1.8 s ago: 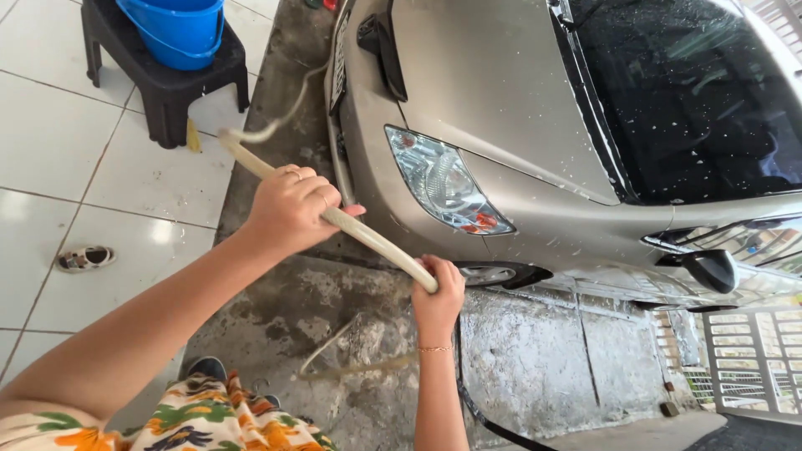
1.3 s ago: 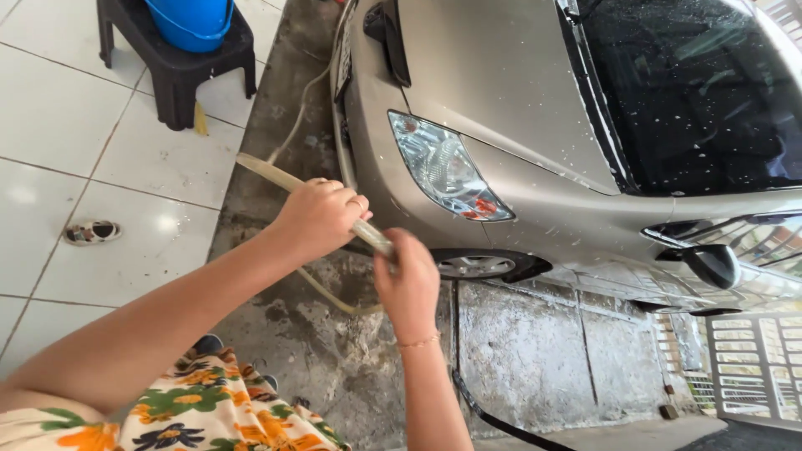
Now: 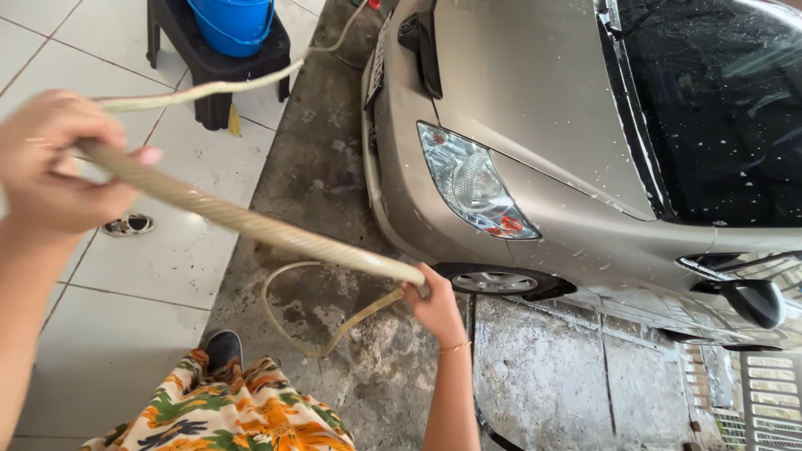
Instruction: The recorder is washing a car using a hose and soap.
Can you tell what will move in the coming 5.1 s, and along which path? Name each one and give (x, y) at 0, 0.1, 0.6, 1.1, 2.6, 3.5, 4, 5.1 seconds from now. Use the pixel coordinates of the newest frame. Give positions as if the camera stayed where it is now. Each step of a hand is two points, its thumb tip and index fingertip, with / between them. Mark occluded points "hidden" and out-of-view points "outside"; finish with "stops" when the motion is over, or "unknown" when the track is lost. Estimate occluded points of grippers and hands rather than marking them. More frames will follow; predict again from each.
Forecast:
beige water hose: (282, 234) (305, 223) (305, 208) (349, 237) (405, 179) (455, 193) (457, 173) (453, 127)
left hand: (153, 153)/(114, 143) (217, 165)/(185, 158) (342, 242)/(339, 234) (307, 184)/(284, 185) (375, 132)/(392, 143) (442, 162)/(442, 163) (435, 131)/(443, 143) (454, 132)/(451, 138)
right hand: (410, 285)/(409, 275) (414, 292)/(408, 279) (343, 239)/(341, 239) (404, 293)/(404, 295) (420, 205)/(412, 201) (475, 239)/(474, 236) (466, 212)/(463, 203) (447, 144)/(460, 141)

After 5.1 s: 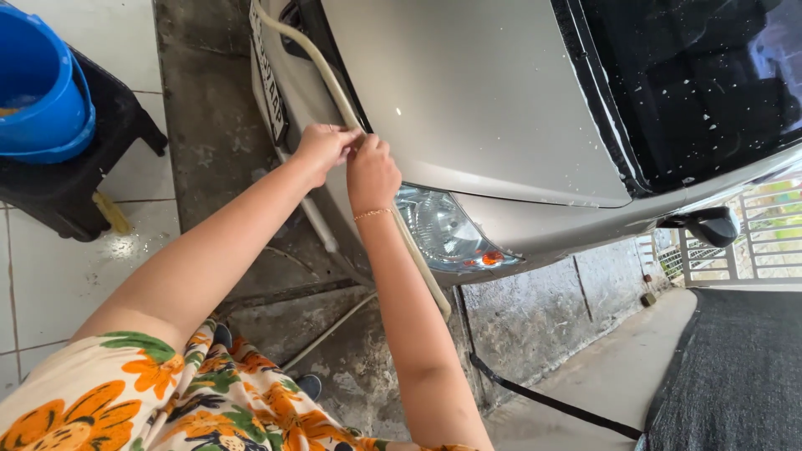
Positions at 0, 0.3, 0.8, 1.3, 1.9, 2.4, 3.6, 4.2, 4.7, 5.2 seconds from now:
beige water hose: (353, 125) (341, 145) (332, 156) (342, 165) (393, 236) (407, 281) (450, 268) (478, 278) (462, 282) (494, 310)
left hand: (357, 130)/(357, 136) (339, 144)/(341, 153) (328, 154)/(337, 153) (279, 90)/(294, 90) (367, 191)/(372, 196) (398, 254)/(399, 256) (458, 274)/(429, 266) (484, 311)/(472, 302) (449, 342)/(464, 318) (506, 347)/(509, 338)
right hand: (355, 152)/(368, 142) (341, 160)/(356, 164) (336, 172)/(351, 171) (378, 231)/(391, 235) (423, 299)/(430, 294) (417, 301)/(426, 296) (475, 305)/(482, 305) (528, 278)/(522, 270) (546, 253)/(540, 250) (570, 276)/(549, 269)

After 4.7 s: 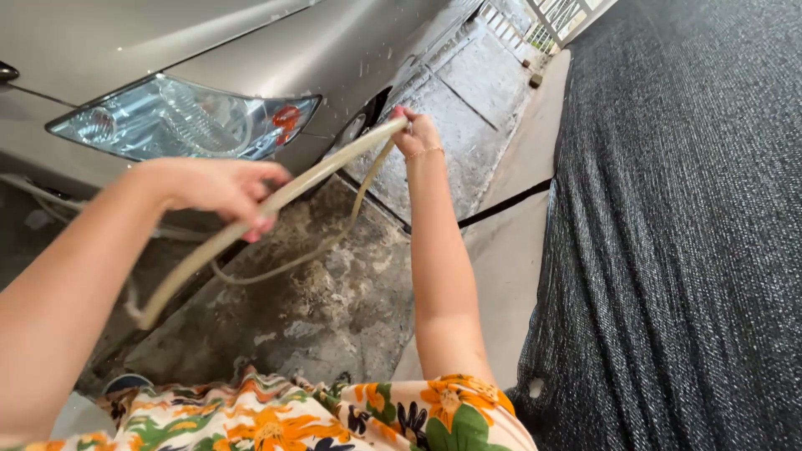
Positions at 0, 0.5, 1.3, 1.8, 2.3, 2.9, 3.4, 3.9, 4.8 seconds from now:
beige water hose: (320, 172) (361, 178) (364, 196) (441, 191) (397, 169) (390, 206) (415, 187) (437, 189) (486, 144)
left hand: (279, 219)/(299, 193) (346, 193)/(357, 186) (325, 230)/(353, 213) (417, 224)/(426, 218) (334, 222)/(348, 209) (284, 260)/(293, 242) (300, 229)/(294, 217) (340, 209)/(341, 210) (308, 107)/(287, 77)
right hand: (404, 105)/(399, 106) (429, 111)/(411, 117) (456, 125)/(450, 130) (535, 110)/(519, 105) (509, 108)/(496, 110) (539, 141)/(527, 137) (546, 92)/(539, 94) (555, 32)/(562, 11) (529, 43)/(521, 42)

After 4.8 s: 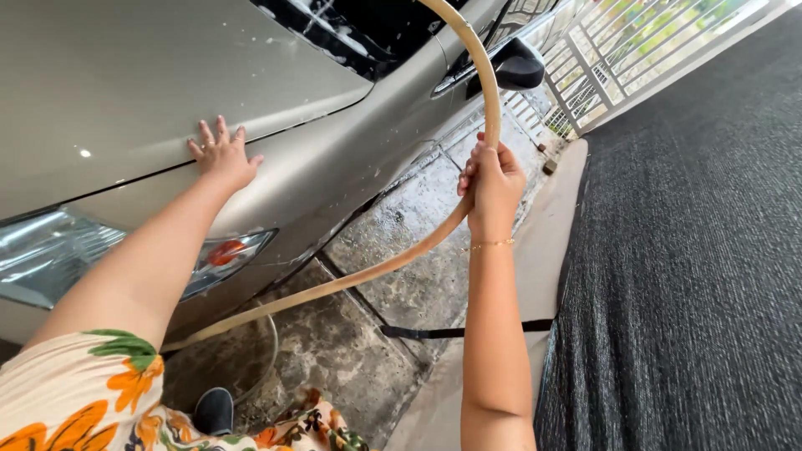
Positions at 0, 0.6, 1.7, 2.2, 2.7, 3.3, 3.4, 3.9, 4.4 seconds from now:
beige water hose: (432, 241) (480, 182) (521, 98) (525, 101) (510, 115) (451, 140) (429, 154) (340, 190) (274, 226)
left hand: (260, 161)/(240, 127) (308, 141)/(290, 107) (350, 80)/(335, 51) (324, 94)/(313, 65) (318, 94)/(306, 68) (256, 113)/(224, 96) (233, 137)/(204, 124) (144, 216)/(105, 206) (82, 282)/(36, 280)
right hand: (484, 143)/(479, 137) (536, 86)/(544, 72) outside (560, 0)/outside (515, 31)/(518, 10) (446, 72)/(445, 48) (419, 87)/(415, 63) (304, 130)/(288, 102) (213, 170)/(191, 139)

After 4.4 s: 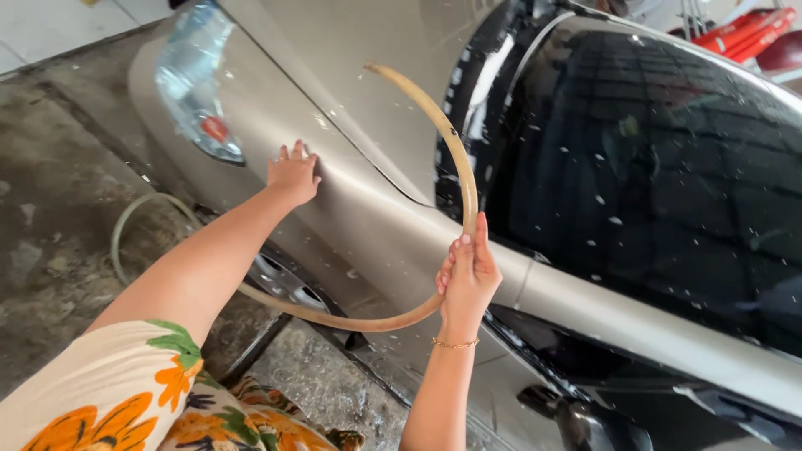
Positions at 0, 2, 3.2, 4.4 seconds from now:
beige water hose: (429, 306) (217, 2) (268, 108) (260, 303)
right hand: (464, 238)/(479, 213) (312, 2)/(309, 3) (347, 22)/(384, 19) (311, 199)/(356, 196)

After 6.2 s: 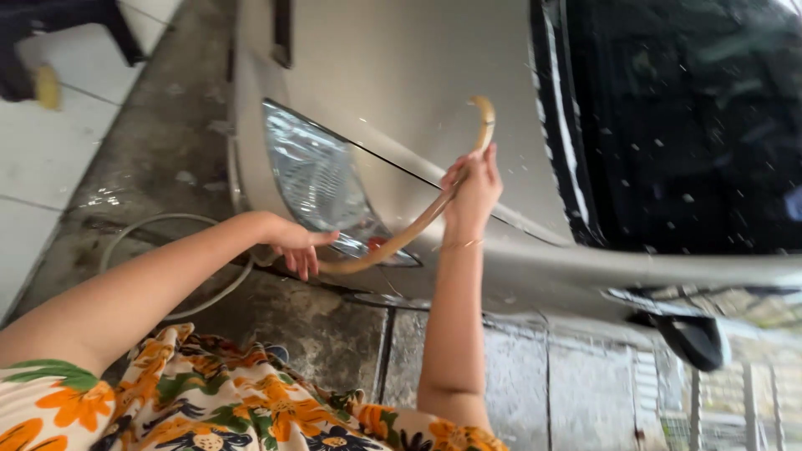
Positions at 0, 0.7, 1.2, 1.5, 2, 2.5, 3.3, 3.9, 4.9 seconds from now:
beige water hose: (407, 234) (238, 13) outside outside (255, 30) (314, 79) (410, 131) (356, 79) outside
left hand: (335, 243)/(315, 267) outside unknown
right hand: (470, 151)/(467, 147) outside outside outside outside outside outside outside (357, 0)/outside

